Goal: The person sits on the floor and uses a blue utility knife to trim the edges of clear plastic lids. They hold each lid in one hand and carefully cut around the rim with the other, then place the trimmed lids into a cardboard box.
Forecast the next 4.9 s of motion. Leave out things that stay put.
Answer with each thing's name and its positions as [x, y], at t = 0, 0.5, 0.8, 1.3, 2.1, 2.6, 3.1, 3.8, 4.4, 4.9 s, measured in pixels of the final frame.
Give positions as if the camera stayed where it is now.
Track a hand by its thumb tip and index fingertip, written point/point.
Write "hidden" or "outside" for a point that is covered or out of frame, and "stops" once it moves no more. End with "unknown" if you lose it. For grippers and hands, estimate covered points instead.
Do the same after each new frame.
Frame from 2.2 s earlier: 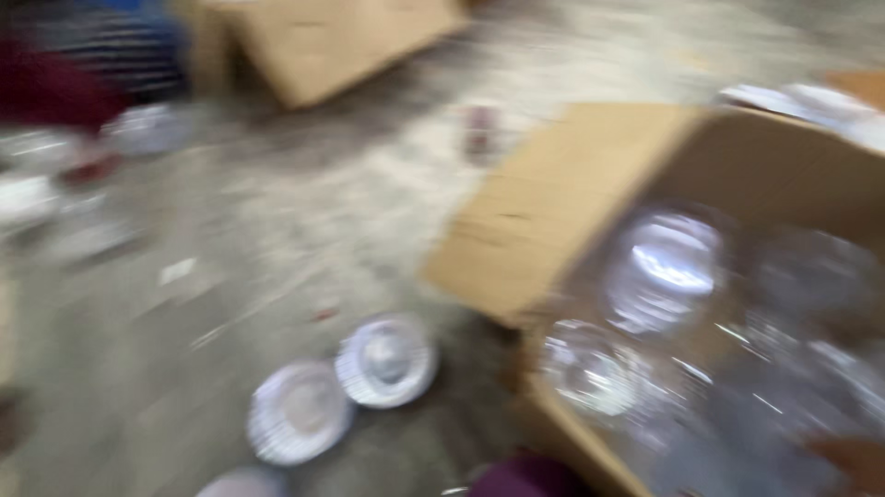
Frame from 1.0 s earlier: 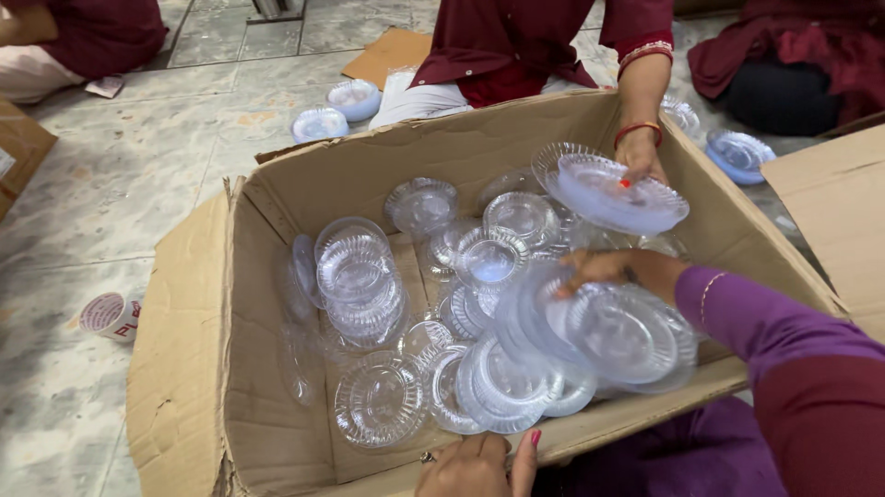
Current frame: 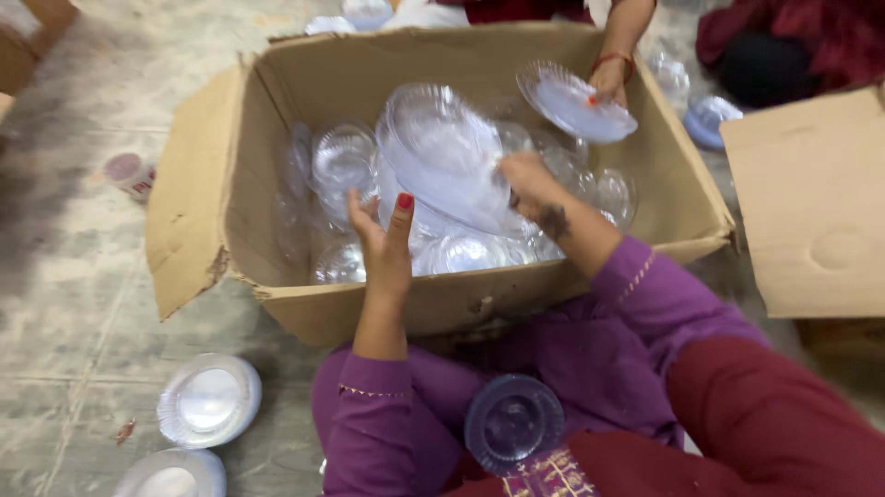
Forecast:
stack of clear plastic lids: [442, 159] [449, 174] [444, 177] [438, 207] [445, 193] [449, 151] [451, 156] [453, 190] [459, 185] [464, 185]
left hand: [410, 188]/[348, 173] [443, 160]/[425, 131] [423, 150]/[409, 135] [425, 158]/[405, 166] [414, 145]/[430, 148] [429, 125]/[392, 87] [446, 129]/[388, 80] [445, 185]/[375, 159] [447, 189]/[416, 170] [443, 183]/[411, 170]
right hand: [476, 150]/[473, 156] [471, 128]/[478, 138] [493, 108]/[470, 130] [448, 170]/[469, 138] [450, 160]/[468, 148] [453, 134]/[465, 96] [456, 156]/[453, 123] [460, 173]/[450, 181] [475, 116]/[453, 139] [499, 107]/[455, 133]

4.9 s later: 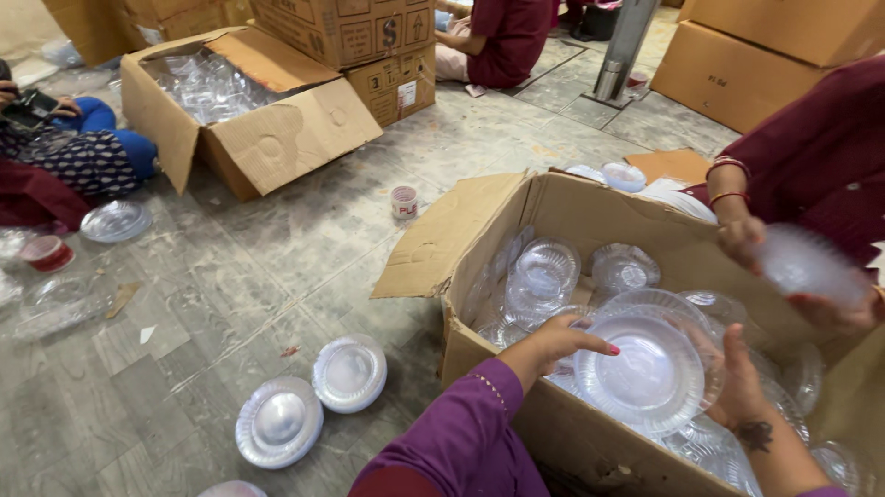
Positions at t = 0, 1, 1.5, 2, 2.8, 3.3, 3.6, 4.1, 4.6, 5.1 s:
stack of clear plastic lids: [646, 363] [625, 356] [625, 370] [613, 369] outside outside outside outside outside outside
left hand: [632, 351]/[600, 320] [626, 326]/[578, 304] [629, 345]/[592, 317] [632, 357]/[579, 298] outside/[486, 485] outside/[434, 484] outside/[441, 461] outside outside outside
right hand: [723, 319]/[659, 314] [646, 336]/[655, 311] [651, 329]/[628, 341] [620, 351]/[641, 309] [530, 457]/[540, 404] [508, 495]/[509, 441] outside/[554, 458] outside outside outside

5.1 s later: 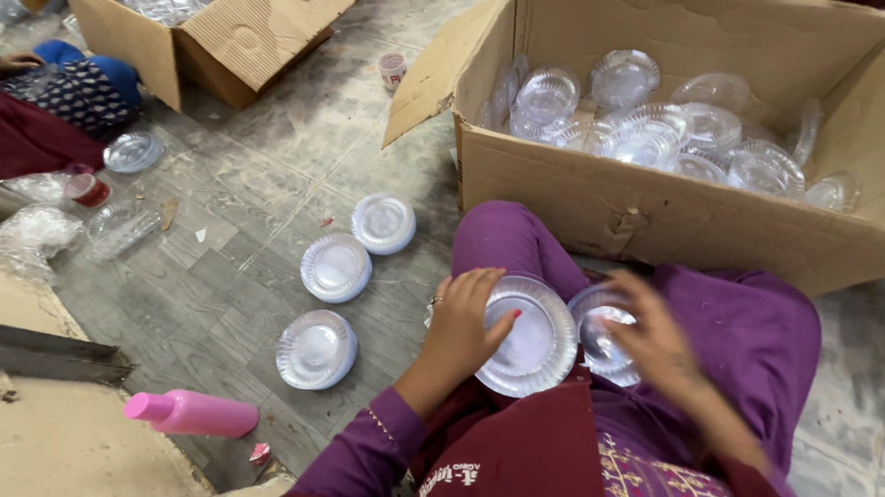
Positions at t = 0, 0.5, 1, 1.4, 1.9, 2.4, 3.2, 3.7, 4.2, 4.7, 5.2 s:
blue utility knife: hidden hidden hidden hidden [673, 377] [744, 386] [718, 351] [659, 351] [627, 356] [634, 361] [710, 356]
clear ribbed plastic lid: hidden hidden hidden [514, 331] [556, 354] [624, 313] [634, 340] [623, 346] [632, 347] stops
clear ribbed plastic lid: hidden hidden hidden hidden hidden hidden [516, 340] [523, 348] [531, 354] [546, 353] [596, 312]
left hand: [515, 314]/[501, 271] [553, 345]/[532, 271] [542, 345]/[536, 271] [516, 291]/[514, 266] [520, 293]/[519, 277] [540, 331]/[540, 312] [505, 309]/[491, 277] [510, 345]/[494, 316] [518, 306]/[496, 306] [507, 293]/[508, 289] [522, 293]/[535, 268]
right hand: [607, 319]/[624, 275] [811, 336]/[844, 344] unknown

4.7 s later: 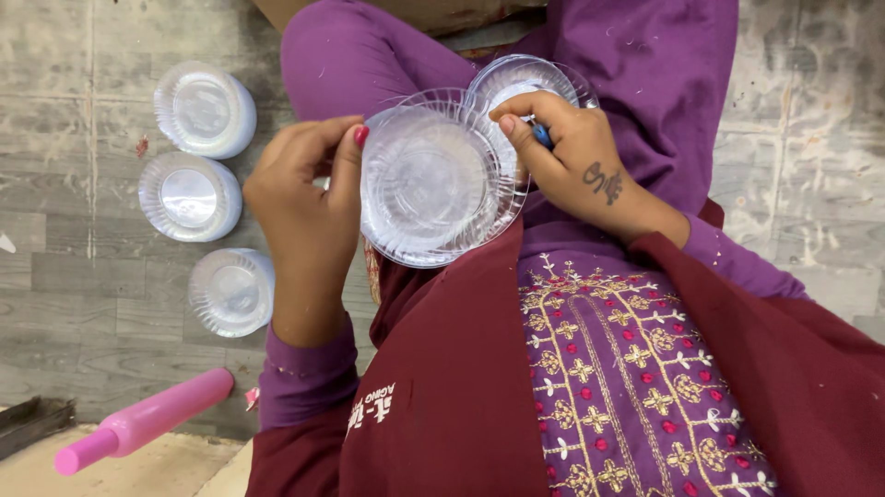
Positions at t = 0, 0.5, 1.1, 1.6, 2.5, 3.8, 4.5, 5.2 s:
blue utility knife: [541, 134] [618, 86] [647, 50] [558, 155] outside [734, 22] [615, 44] [569, 63]
clear ribbed plastic lid: [442, 177] [473, 98] outside [457, 17] [504, 54] [589, 47] [544, 164] [500, 98]
left hand: [356, 129]/[356, 123] [367, 123]/[365, 76] [406, 67]/[399, 17] [468, 96]/[479, 47] [487, 112]/[506, 67] [545, 87]/[531, 66] [553, 137]/[512, 119] [499, 117]/[500, 85]
right hand: [505, 122]/[501, 115] [576, 55]/[563, 42] [650, 35]/outside [559, 178]/[543, 99] outside [641, 29]/[650, 5] [612, 63]/[571, 25] [558, 76]/[565, 15]

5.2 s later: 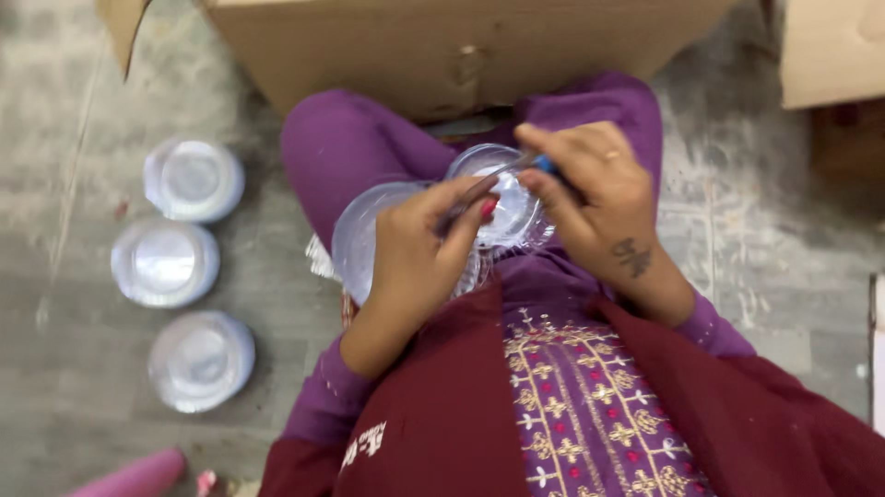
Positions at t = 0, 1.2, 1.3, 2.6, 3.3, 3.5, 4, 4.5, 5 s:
blue utility knife: [541, 163] [558, 124] [561, 121] [607, 83] [540, 178] [540, 156] [538, 207] [601, 182] [624, 187]
clear ribbed plastic lid: [484, 186] [479, 149] [475, 147] [493, 149] [499, 194] stops
clear ribbed plastic lid: hidden hidden hidden hidden [409, 252] [409, 252] [405, 251] [491, 167] [517, 163]
left hand: [483, 201]/[483, 175] [437, 189]/[439, 157] [436, 187]/[436, 156] [470, 183]/[469, 144] [433, 223]/[394, 184] [433, 231]/[401, 191] [402, 226]/[405, 192] [421, 213]/[403, 174] [442, 192]/[428, 145]
right hand: [532, 172]/[536, 128] [528, 147]/[541, 113] [528, 159]/[536, 129] [592, 93]/[609, 62] [534, 180]/[543, 166] [521, 176]/[531, 152] [502, 206]/[497, 187] [558, 163]/[557, 141] [588, 163]/[601, 119]

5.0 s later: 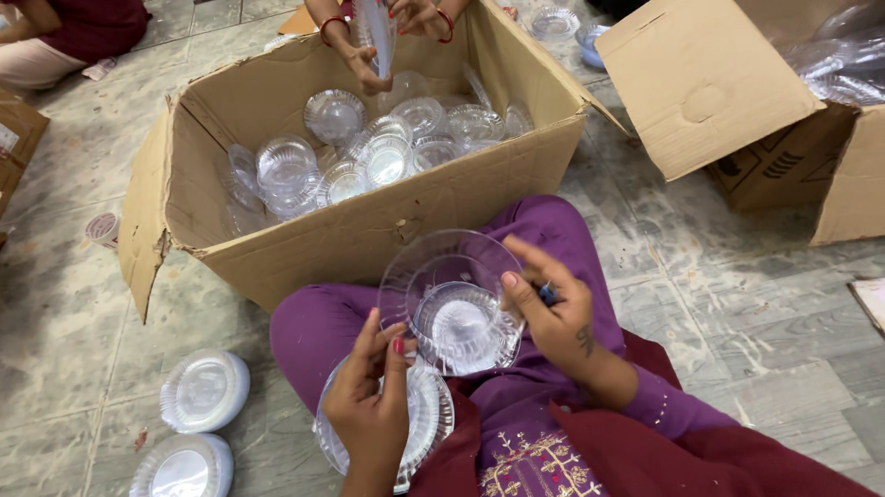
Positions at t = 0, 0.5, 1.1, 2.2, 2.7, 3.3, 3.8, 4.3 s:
blue utility knife: [548, 293] [528, 308] [527, 323] [537, 335] [547, 378] [556, 385] [558, 386] [558, 316]
clear ribbed plastic lid: [451, 302] [473, 362] [423, 324] [454, 382] [463, 399] [473, 404] [478, 406] [469, 398]
left hand: [399, 345]/[376, 311] [405, 367]/[398, 333] [415, 352]/[414, 331] [394, 352]/[396, 321] [404, 354]/[408, 332] [410, 361]/[413, 343] [423, 361]/[428, 337] [407, 356]/[410, 338]
right hand: [510, 283]/[508, 247] [495, 302]/[480, 279] [492, 313]/[484, 269] [560, 333]/[495, 302] [546, 402]/[521, 360] [557, 411]/[530, 368] [556, 404]/[530, 359] [534, 358]/[536, 302]

